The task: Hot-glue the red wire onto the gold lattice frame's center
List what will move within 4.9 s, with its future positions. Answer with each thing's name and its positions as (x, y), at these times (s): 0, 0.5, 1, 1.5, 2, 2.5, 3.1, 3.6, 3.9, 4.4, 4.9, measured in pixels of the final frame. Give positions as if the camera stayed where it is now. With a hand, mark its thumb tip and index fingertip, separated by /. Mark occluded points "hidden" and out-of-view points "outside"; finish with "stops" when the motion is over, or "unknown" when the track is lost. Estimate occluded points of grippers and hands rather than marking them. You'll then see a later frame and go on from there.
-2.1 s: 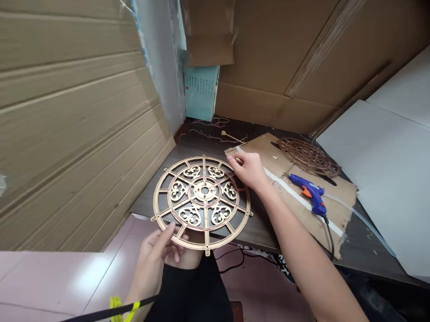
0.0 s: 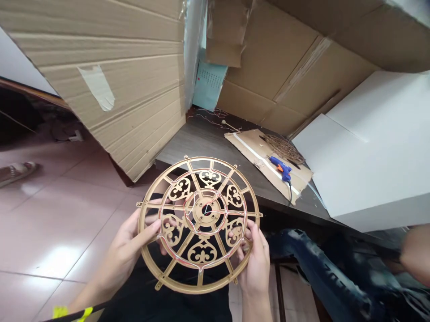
gold round lattice frame with red wiring: (206, 210) (206, 211) (204, 212) (204, 208) (205, 210) (185, 239) (183, 225) (184, 226) (185, 223) (189, 227) (190, 231)
thin wooden stick: hidden hidden hidden hidden hidden hidden (207, 315) outside (237, 282) (249, 229) (237, 213)
left hand: (163, 219)/(165, 201) (164, 224)/(165, 202) (166, 225)/(165, 210) (167, 223)/(166, 210) (153, 208)/(147, 202) (182, 194)/(181, 189) (174, 191)/(173, 193) (178, 190)/(175, 191) (179, 191)/(173, 190) (182, 194)/(175, 192) (180, 199)/(172, 195)
right hand: (252, 221)/(240, 220) (251, 223)/(239, 221) (249, 222)/(237, 222) (249, 216)/(235, 218) (247, 195)/(234, 202) (223, 210)/(214, 221) outside/(179, 301) outside/(173, 316) unknown

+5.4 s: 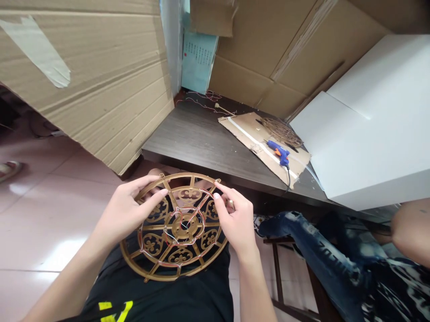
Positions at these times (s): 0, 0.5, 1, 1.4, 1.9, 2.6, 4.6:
gold round lattice frame with red wiring: (185, 225) (186, 226) (187, 228) (188, 229) (189, 227) (194, 225) (197, 199)
thin wooden stick: (230, 203) (238, 195) (238, 196) (240, 198) (242, 197) (246, 200) (264, 197)
left hand: (168, 191)/(163, 183) (169, 190)/(167, 186) (171, 183)/(175, 182) (170, 183)/(173, 179) (149, 198)/(154, 195) (145, 216)/(147, 209) unknown
right hand: (216, 195)/(211, 184) (221, 185)/(218, 186) (221, 188)/(220, 192) (222, 189)/(222, 193) (223, 189)/(223, 193) (227, 192)/(228, 195) (245, 190)/(243, 200)

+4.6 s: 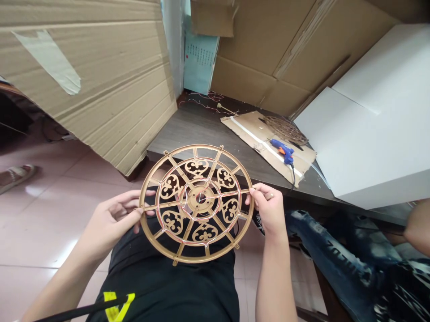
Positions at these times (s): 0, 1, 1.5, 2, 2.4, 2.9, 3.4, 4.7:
gold round lattice frame with red wiring: (201, 199) (201, 194) (205, 188) (209, 185) (207, 180) (196, 176) (198, 167) (181, 166)
thin wooden stick: (268, 195) (268, 201) (271, 201) (275, 204) (273, 205) (260, 205) (256, 206) (239, 213)
right hand: (248, 188)/(247, 198) (247, 198)/(245, 205) (250, 194)/(246, 202) (254, 194)/(250, 201) (251, 193)/(247, 197) (240, 194)/(234, 199) (240, 191)/(233, 198) (220, 200)/(213, 205)

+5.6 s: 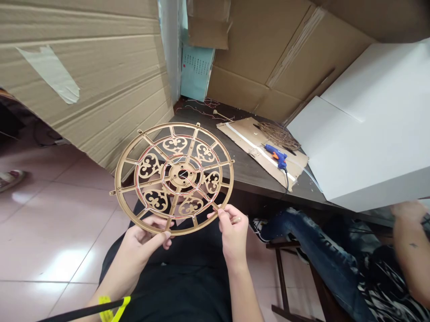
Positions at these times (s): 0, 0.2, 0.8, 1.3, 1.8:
gold round lattice frame with red wiring: (182, 174) (183, 176) (184, 180) (186, 181) (187, 182)

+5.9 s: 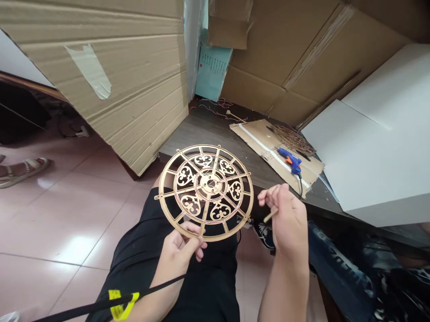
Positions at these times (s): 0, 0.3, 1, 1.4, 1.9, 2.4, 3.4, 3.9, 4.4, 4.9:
gold round lattice frame with red wiring: hidden (210, 166) (215, 133) (212, 144) stops
blue hot glue gun: (292, 160) (292, 160) (292, 160) (292, 160) (292, 160) (292, 160) (294, 156) (274, 153) (256, 153) (256, 152)
thin wooden stick: (270, 216) (256, 170) (239, 118) (234, 100) (235, 126) (238, 157) (304, 160) (288, 163) (270, 165) (269, 165)
right hand: (280, 181)/(274, 210) (242, 192)/(241, 211) (234, 122)/(236, 123) (226, 106)/(223, 106) (222, 154)/(217, 151) (226, 154)/(222, 153) (290, 160)/(297, 166) (267, 160)/(276, 158) (253, 163)/(258, 156) (255, 163)/(257, 154)

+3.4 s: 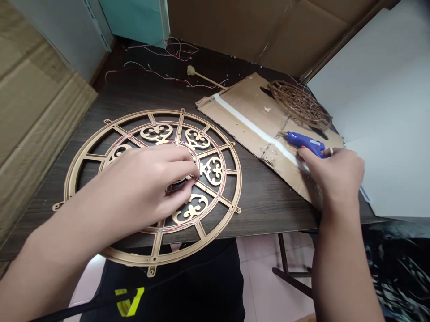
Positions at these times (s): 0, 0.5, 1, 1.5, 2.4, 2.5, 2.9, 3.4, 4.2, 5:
blue hot glue gun: (310, 147) (292, 170) (260, 181) (261, 188) (259, 190) (260, 190) (259, 187) (289, 180) (275, 162) (275, 162)
thin wooden stick: (327, 152) (326, 197) (293, 215) (298, 230) (296, 235) (297, 234) (300, 230) (327, 217) (242, 188) (219, 186)
left hand: (192, 179)/(198, 182) (192, 181)/(193, 187) (189, 179)/(192, 189) (190, 178)/(191, 189) (189, 179)/(195, 186) (188, 177)/(194, 186) (187, 177)/(195, 185) (188, 182)/(193, 191) (187, 186)/(193, 195) (193, 189)/(191, 194)
right hand: (303, 152)/(314, 161) (277, 182)/(294, 176) (253, 192)/(263, 187) (257, 198)/(265, 192) (255, 199)/(262, 202) (255, 199)/(262, 201) (256, 199)/(260, 189) (271, 196)/(283, 193) (232, 168)/(217, 194) (201, 173)/(197, 194)

